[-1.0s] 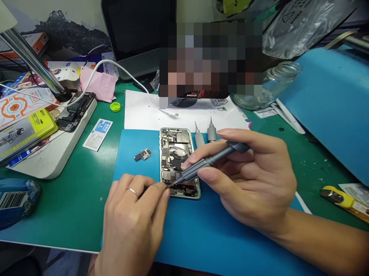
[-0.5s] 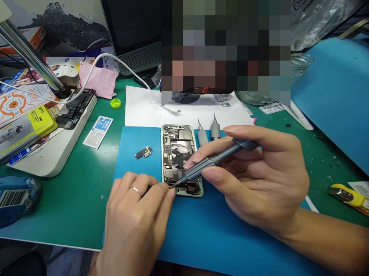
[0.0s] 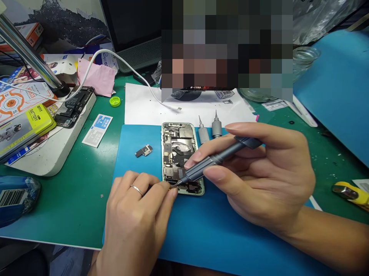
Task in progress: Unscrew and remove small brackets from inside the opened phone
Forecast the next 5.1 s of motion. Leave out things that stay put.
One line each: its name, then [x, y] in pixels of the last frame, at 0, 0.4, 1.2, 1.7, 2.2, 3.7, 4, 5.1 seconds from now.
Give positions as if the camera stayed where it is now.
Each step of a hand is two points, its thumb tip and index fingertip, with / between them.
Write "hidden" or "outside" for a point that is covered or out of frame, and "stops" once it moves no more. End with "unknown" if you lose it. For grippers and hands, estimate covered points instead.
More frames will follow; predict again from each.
left hand: [168, 184]/[172, 191] [168, 185]/[172, 185] [168, 185]/[173, 191] [169, 185]/[174, 185] [169, 186]/[175, 185] [169, 185]/[173, 193] [172, 186]/[173, 190] [158, 187]/[173, 171]

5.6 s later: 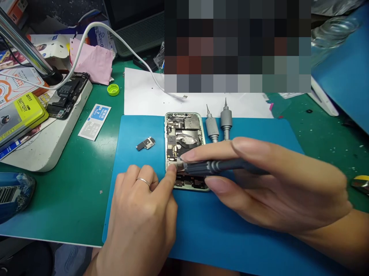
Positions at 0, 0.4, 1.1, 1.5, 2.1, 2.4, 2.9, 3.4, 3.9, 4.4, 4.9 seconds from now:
dark gray precision screwdriver: [219, 166] [210, 173] [206, 173] [208, 167] [203, 171] [203, 174] [200, 175] [193, 174] [200, 172] [204, 171] [203, 171]
left hand: [162, 186]/[176, 166] [161, 185]/[171, 189] [159, 185]/[169, 188] [158, 186]/[174, 168] [157, 186]/[173, 168] [158, 185]/[166, 196] [161, 185]/[167, 194] [161, 185]/[169, 194] [162, 186]/[175, 168] stops

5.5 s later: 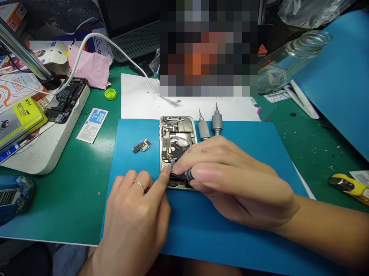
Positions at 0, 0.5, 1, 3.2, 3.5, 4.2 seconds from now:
dark gray precision screwdriver: [187, 176] [190, 175] hidden hidden hidden [206, 169]
left hand: [157, 186]/[169, 172] [159, 188]/[169, 178] [159, 187]/[170, 169] [159, 191]/[162, 178] [158, 195]/[161, 181] [152, 182]/[156, 187]
right hand: [188, 180]/[176, 181] [196, 178]/[176, 185] unknown

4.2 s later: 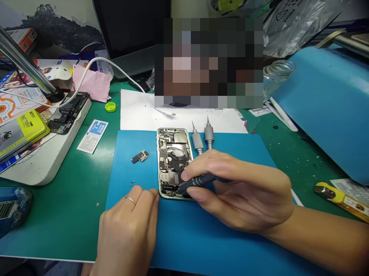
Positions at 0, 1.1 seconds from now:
left hand: [151, 192]/[156, 198] [144, 191]/[153, 192]
right hand: [187, 187]/[203, 156] [187, 187]/[193, 161]

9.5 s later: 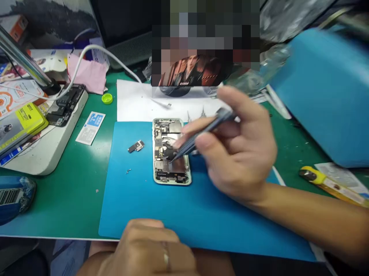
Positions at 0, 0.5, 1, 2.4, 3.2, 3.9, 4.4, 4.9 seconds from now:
dark gray precision screwdriver: [202, 133] [213, 175] hidden [213, 140] stops
right hand: [197, 139]/[226, 92] [184, 174]/[215, 146] unknown

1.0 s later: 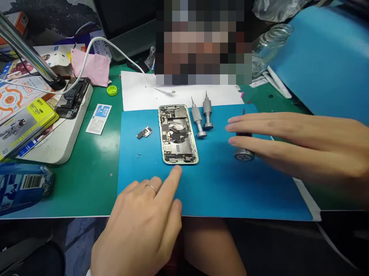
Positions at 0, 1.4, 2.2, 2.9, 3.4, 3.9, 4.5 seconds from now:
left hand: [175, 197]/[181, 173] [164, 187]/[164, 198] [165, 159]/[167, 153] [165, 157]/[170, 163] [170, 158]/[172, 163] [168, 157]/[171, 170] [166, 157]/[169, 166]

